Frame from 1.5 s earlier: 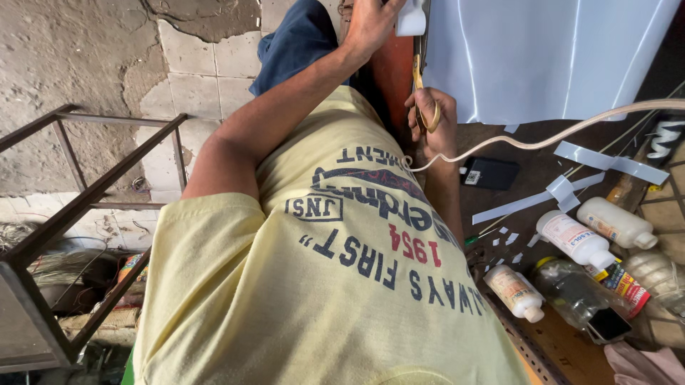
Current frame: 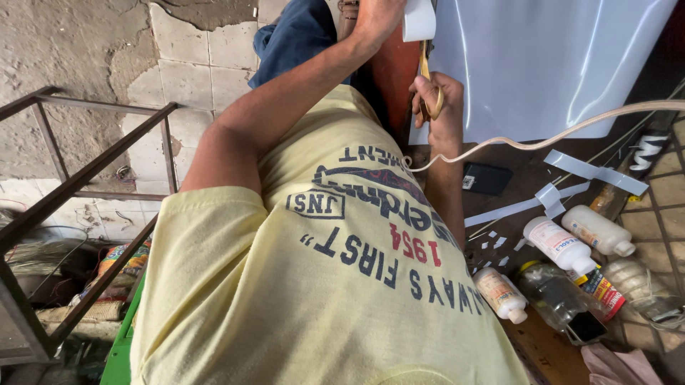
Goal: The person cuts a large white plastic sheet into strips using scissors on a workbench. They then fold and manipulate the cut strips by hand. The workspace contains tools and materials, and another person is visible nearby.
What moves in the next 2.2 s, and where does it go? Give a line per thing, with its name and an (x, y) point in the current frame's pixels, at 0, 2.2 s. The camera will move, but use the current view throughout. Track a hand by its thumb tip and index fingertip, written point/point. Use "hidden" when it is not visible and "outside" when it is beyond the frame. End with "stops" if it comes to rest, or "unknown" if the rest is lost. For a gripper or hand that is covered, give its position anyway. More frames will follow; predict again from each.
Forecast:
right hand: (419, 79)/(413, 94) (417, 65)/(412, 73)

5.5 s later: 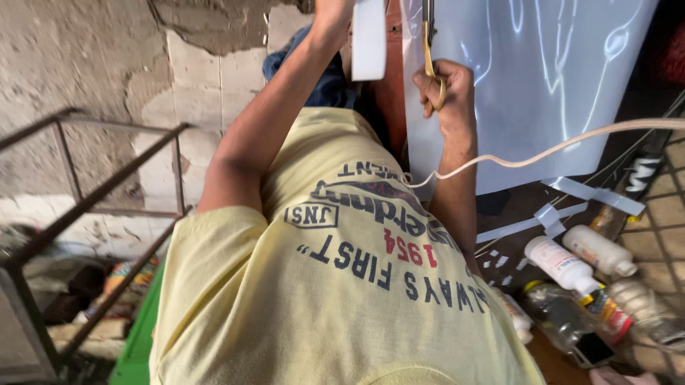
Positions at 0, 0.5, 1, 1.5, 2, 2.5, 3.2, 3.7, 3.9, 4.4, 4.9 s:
large white plastic sheet: (524, 91) (558, 51) (583, 9) (590, 0) outside stops
gold-handled scissors: (429, 51) outside outside (626, 9) stops
long white plastic strip: hidden (311, 42) (273, 37) (341, 8) (445, 104) (467, 132) (482, 135) (487, 136) (475, 131) (479, 183) (496, 174)
right hand: (414, 76)/(417, 81) (488, 38)/(507, 50) outside/(595, 1) (559, 30)/(572, 24) (475, 87)/(492, 62) (491, 118)/(489, 116) (483, 131)/(492, 126) (488, 131)/(499, 122) (485, 127)/(493, 122) (453, 238)/(474, 223) (471, 218)/(492, 207)

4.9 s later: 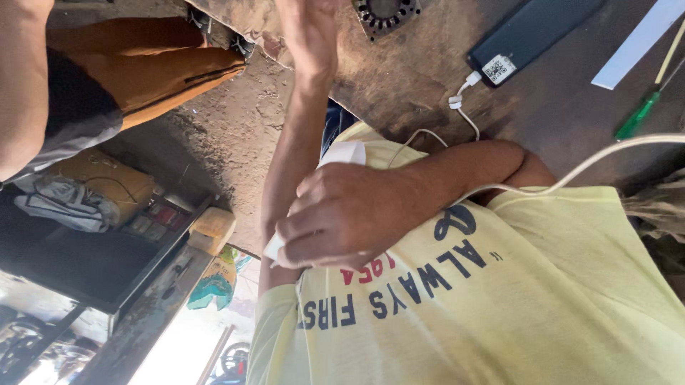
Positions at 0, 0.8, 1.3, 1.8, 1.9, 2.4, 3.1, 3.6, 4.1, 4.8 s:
long white plastic strip: (332, 163) (348, 167) (413, 97) (359, 149) (364, 145) (346, 146) (334, 164) (333, 165) (328, 160) (335, 150)
right hand: (303, 255)/(285, 249) outside outside (317, 139)/(313, 134) (320, 138)/(315, 134) (312, 125)/(308, 127) (319, 157)/(317, 155) (318, 162)/(314, 159) (322, 139)/(324, 142) (317, 129)/(324, 126)

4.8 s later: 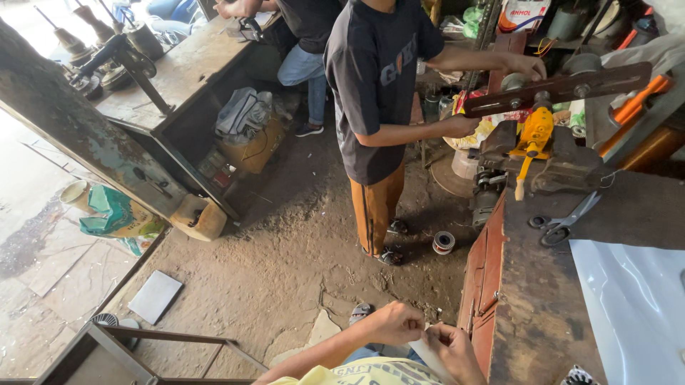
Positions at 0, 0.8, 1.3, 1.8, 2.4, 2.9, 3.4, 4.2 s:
right hand: (425, 337)/(427, 343) (424, 343)/(427, 350) (422, 347)/(422, 353) (425, 351)/(425, 355) (424, 354)/(424, 358) (423, 353)/(424, 358) (423, 355)/(423, 358) (429, 356)/(427, 355)

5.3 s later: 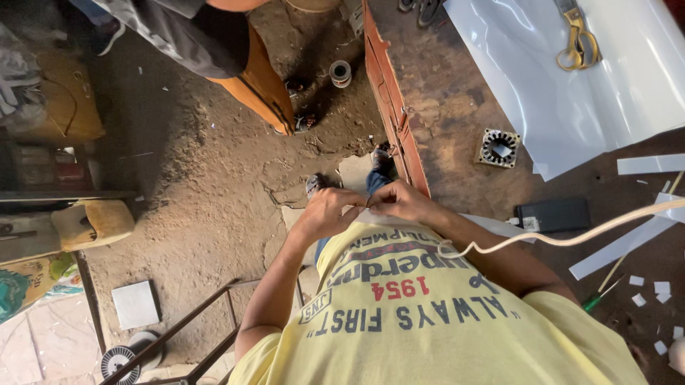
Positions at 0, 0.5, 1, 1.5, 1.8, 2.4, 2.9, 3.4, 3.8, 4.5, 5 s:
long white plastic strip: (391, 220) (379, 220) (378, 221) (372, 223) (371, 226) (375, 226) (374, 232) (371, 227) stops
left hand: (358, 207)/(364, 203) (362, 205)/(364, 202) (365, 211)/(363, 207) (361, 213)/(360, 211) (357, 217)/(355, 216) (353, 222)/(354, 217) (359, 225)/(359, 222) stops
right hand: (373, 211)/(369, 210) (374, 211)/(372, 210) (378, 215)/(375, 213) (376, 216)/(376, 215) (375, 219)/(372, 217) (379, 216)/(373, 215) (380, 218)/(375, 218) (382, 218)/(379, 218) stops

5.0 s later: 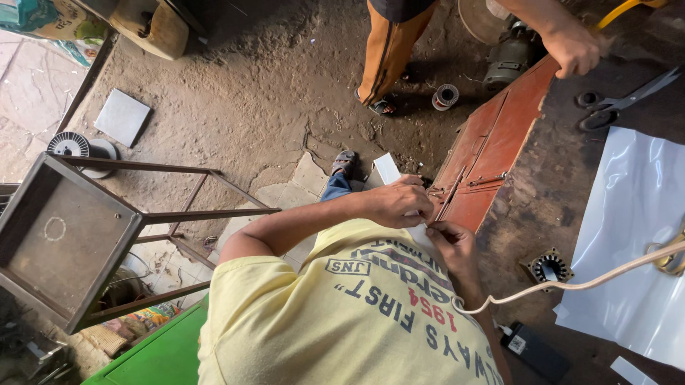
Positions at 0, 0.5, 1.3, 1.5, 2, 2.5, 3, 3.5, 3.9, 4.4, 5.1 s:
long white plastic strip: (416, 230) (416, 228) (395, 164) (400, 160) (403, 159) (402, 155) (404, 149) (405, 149) (403, 148) (402, 151) (410, 152)
left hand: (420, 223)/(424, 221) (419, 223)/(421, 220) (425, 217)/(429, 213) (430, 217)/(431, 213) (434, 217)/(435, 213) (433, 216)/(434, 212) (431, 216)/(432, 213) (429, 216)/(431, 212) stops

